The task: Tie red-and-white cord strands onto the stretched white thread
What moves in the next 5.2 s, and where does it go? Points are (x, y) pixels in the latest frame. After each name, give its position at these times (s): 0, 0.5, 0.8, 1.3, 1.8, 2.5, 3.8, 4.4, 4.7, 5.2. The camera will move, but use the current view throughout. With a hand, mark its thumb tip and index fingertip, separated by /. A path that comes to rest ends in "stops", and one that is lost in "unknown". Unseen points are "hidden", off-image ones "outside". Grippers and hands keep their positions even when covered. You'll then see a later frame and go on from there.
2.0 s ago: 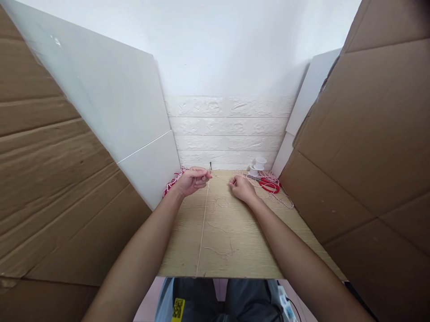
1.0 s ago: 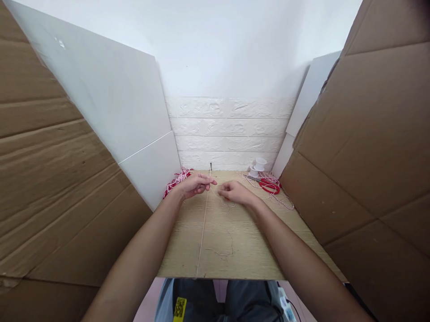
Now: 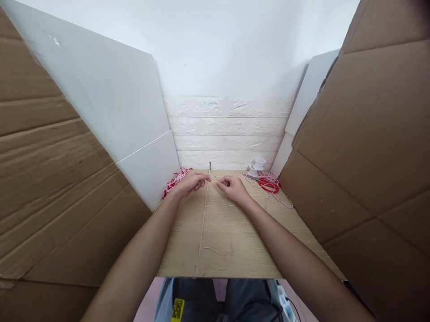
thin pale pink cord strand: (212, 182) (209, 182) (208, 184) (209, 184) (209, 186) (210, 188) (205, 180) (204, 179) (203, 180) (206, 178)
left hand: (211, 177)/(210, 182) (208, 177)/(204, 183) (207, 180)/(203, 186) (205, 183)/(200, 188) (206, 188)/(208, 185) (208, 189)/(207, 189) (194, 168)/(194, 169) (195, 166)/(196, 169) (191, 160)/(189, 164) (205, 173)/(205, 179)
right hand: (217, 184)/(217, 187) (215, 194)/(213, 196) (216, 192)/(214, 195) (218, 190)/(217, 193) stops

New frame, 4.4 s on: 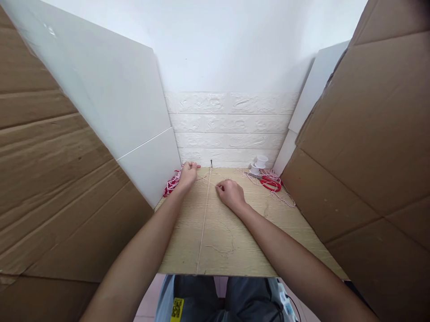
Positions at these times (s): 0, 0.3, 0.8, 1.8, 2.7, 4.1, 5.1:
left hand: (196, 163)/(197, 166) (193, 157)/(190, 162) (206, 171)/(206, 176) (209, 184)/(207, 187) (206, 180)/(205, 182) (210, 179)/(209, 183) (209, 179)/(209, 182)

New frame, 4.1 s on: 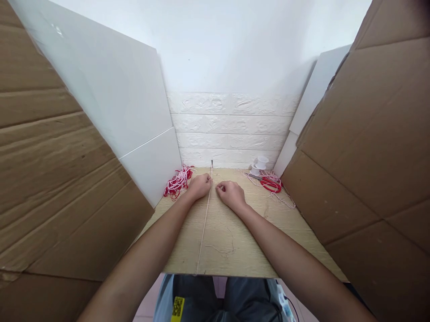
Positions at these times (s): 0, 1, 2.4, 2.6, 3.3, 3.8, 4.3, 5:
left hand: (210, 179)/(210, 183) (210, 179)/(209, 183) (210, 180)/(210, 183) (210, 180)/(210, 183) (210, 180)/(210, 183) (208, 176)/(207, 181) (204, 170)/(204, 174) (199, 161)/(199, 163)

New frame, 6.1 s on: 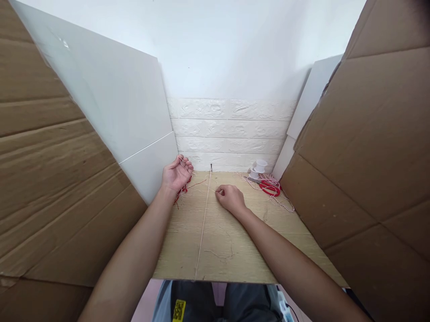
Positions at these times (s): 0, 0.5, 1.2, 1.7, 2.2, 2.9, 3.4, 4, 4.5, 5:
thin pale pink cord strand: (202, 182) (203, 181) (205, 180) (204, 181) (204, 181) (204, 181) (204, 182) (208, 184) (208, 185) (209, 192)
left hand: (181, 158)/(180, 158) (193, 166)/(188, 177) (205, 191)/(198, 192) (201, 179)/(196, 181) (199, 177)/(197, 179) (202, 181)/(195, 186) (203, 195)/(199, 196) (203, 185)/(205, 188) (205, 183)/(200, 187) (206, 194)/(206, 196)
right hand: (219, 194)/(217, 195) (219, 193)/(217, 195) (219, 193)/(216, 194) (218, 194)/(216, 195) (218, 194)/(216, 195) (218, 194)/(219, 193) (219, 193)/(219, 194) (217, 192)/(214, 187) (217, 194)/(213, 190) (212, 195)/(210, 196)

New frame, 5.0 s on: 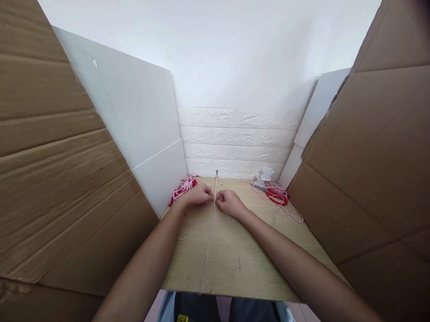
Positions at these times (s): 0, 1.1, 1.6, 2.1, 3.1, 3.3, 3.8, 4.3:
thin pale pink cord strand: (215, 199) (215, 194) (215, 191) (215, 192) (215, 187) stops
left hand: (213, 201)/(212, 202) (206, 196)/(204, 198) (212, 190)/(212, 193) (211, 192)/(211, 195) (208, 187)/(208, 191) (210, 187)/(212, 186) (211, 188)/(212, 190) (210, 187)/(211, 189)
right hand: (219, 202)/(216, 203) (226, 196)/(225, 198) (220, 194)/(218, 191) (220, 195)/(218, 196) (224, 190)/(223, 192) (221, 188)/(220, 188) stops

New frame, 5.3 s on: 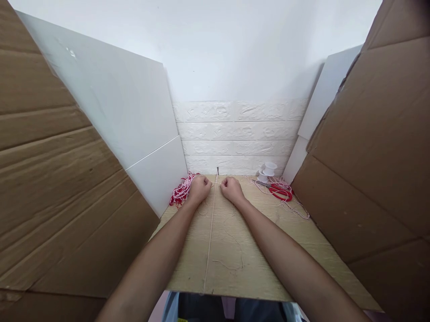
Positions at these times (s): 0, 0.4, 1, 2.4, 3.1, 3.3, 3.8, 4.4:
left hand: (208, 183)/(209, 186) (208, 184)/(209, 187) (211, 184)/(211, 187) (213, 188)/(221, 187) (217, 188)/(223, 185) (216, 188)/(222, 186) (213, 189)/(218, 191) (212, 186)/(215, 188)
right hand: (224, 185)/(223, 187) (225, 184)/(224, 186) (225, 186)/(221, 182) (224, 191)/(220, 187) (224, 190)/(219, 187) (224, 189)/(217, 187) (222, 187)/(222, 192) (229, 188)/(231, 193)

